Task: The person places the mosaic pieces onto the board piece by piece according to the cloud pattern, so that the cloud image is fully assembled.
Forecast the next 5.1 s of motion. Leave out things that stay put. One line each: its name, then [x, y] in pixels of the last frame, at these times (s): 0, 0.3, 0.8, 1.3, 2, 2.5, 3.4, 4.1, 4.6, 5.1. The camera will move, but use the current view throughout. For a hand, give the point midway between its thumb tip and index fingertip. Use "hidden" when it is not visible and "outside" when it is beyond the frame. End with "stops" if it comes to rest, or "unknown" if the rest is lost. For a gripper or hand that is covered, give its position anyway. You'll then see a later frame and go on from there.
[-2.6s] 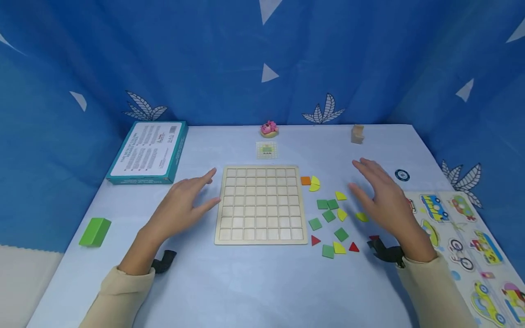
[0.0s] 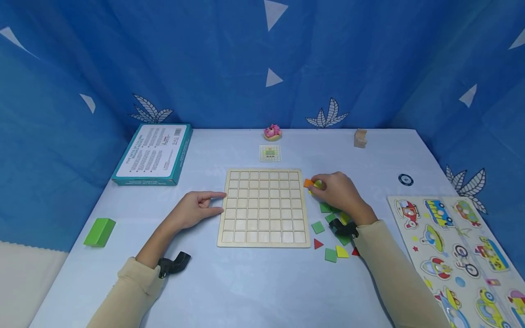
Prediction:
orange square tile: [308, 183] [309, 183] [303, 183] [284, 180] [266, 183] stops
right hand: [311, 186] [310, 185] [304, 186] [285, 185] [267, 186] [265, 186] [268, 167] [337, 181] [344, 203] [344, 201]

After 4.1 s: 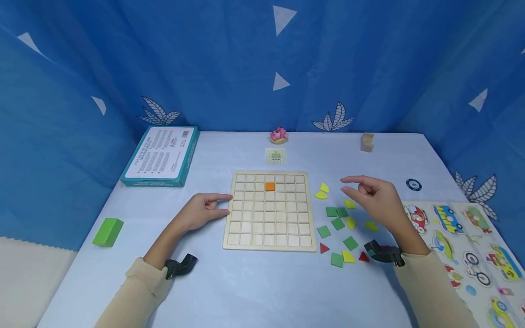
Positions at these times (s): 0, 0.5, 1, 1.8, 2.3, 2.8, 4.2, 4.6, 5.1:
yellow quarter-circle tile: [350, 204] [350, 204] [351, 203] [351, 201] [313, 196] [285, 185] [280, 187] stops
right hand: [344, 185] [350, 206] [351, 205] [350, 204] [312, 199] [282, 186] [282, 186] [314, 180] [331, 187]

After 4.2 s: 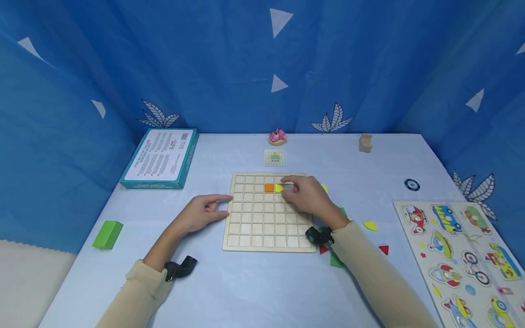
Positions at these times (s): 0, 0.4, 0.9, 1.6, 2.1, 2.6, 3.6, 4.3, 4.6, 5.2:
yellow quarter-circle tile: [324, 188] [324, 188] [324, 188] [323, 189] [323, 191] [313, 192] [289, 196] stops
right hand: [281, 187] [313, 181] [329, 188] [323, 190] [322, 193] [313, 195] [288, 199] [289, 198] [313, 192] [362, 220]

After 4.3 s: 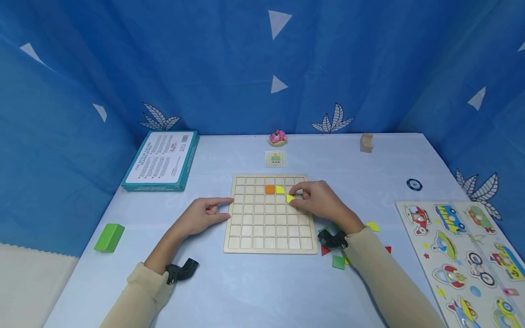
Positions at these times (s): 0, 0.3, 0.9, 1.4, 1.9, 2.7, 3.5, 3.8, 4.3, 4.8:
yellow quarter-circle tile: [373, 226] [373, 226] [373, 226] [373, 226] [372, 223] [373, 220] [316, 214] [303, 208] [292, 207] [291, 207]
right hand: [290, 199] [314, 192] [363, 221] [376, 228] [376, 226] [372, 223] [314, 219] [300, 213] [289, 212] [288, 211]

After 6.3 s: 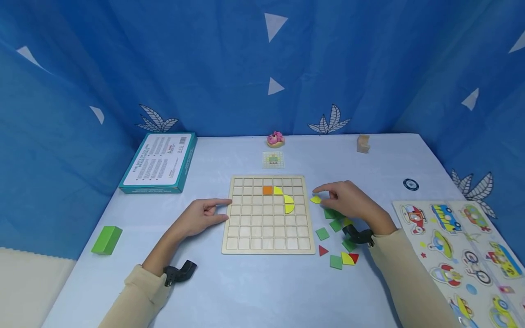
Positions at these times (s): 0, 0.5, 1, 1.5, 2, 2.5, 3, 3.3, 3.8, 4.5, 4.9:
yellow quarter-circle tile: [316, 200] [315, 199] [314, 201] [313, 199] [300, 195] [277, 192] [263, 191] [260, 190] stops
right hand: [318, 200] [319, 201] [317, 202] [317, 202] [303, 200] [277, 198] [265, 195] [261, 194] [258, 194] [255, 191] [264, 184]

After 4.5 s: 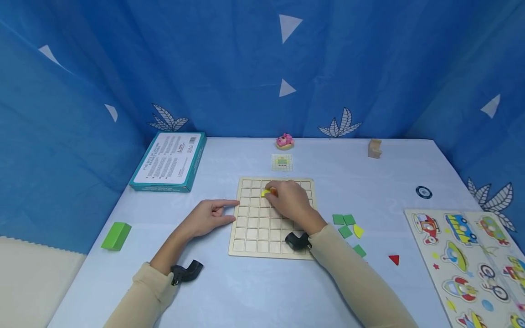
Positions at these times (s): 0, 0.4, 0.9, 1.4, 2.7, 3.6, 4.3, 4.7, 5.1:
yellow quarter-circle tile: [358, 231] [358, 231] [358, 231] [358, 231] [364, 228] [344, 218] [282, 203] [259, 200] [255, 200]
right hand: [264, 193] [273, 186] [327, 212] [361, 230] [363, 232] [343, 223] [278, 207] [255, 204] [251, 203]

